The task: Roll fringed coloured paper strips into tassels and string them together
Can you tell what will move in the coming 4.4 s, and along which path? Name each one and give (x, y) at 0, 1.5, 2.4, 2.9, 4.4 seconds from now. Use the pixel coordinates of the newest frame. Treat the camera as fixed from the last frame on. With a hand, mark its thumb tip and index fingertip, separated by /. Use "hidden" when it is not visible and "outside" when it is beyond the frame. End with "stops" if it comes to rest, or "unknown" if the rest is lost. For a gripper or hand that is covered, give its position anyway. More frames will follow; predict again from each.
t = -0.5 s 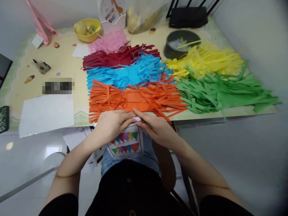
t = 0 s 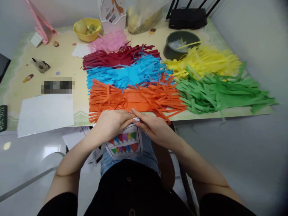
left hand: (135, 120)/(136, 118) (110, 128)/(105, 124) (107, 127)/(103, 122) (107, 126)/(107, 123) (108, 124)/(110, 123)
right hand: (135, 124)/(128, 108) (123, 120)/(117, 121) (121, 121)/(117, 122) stops

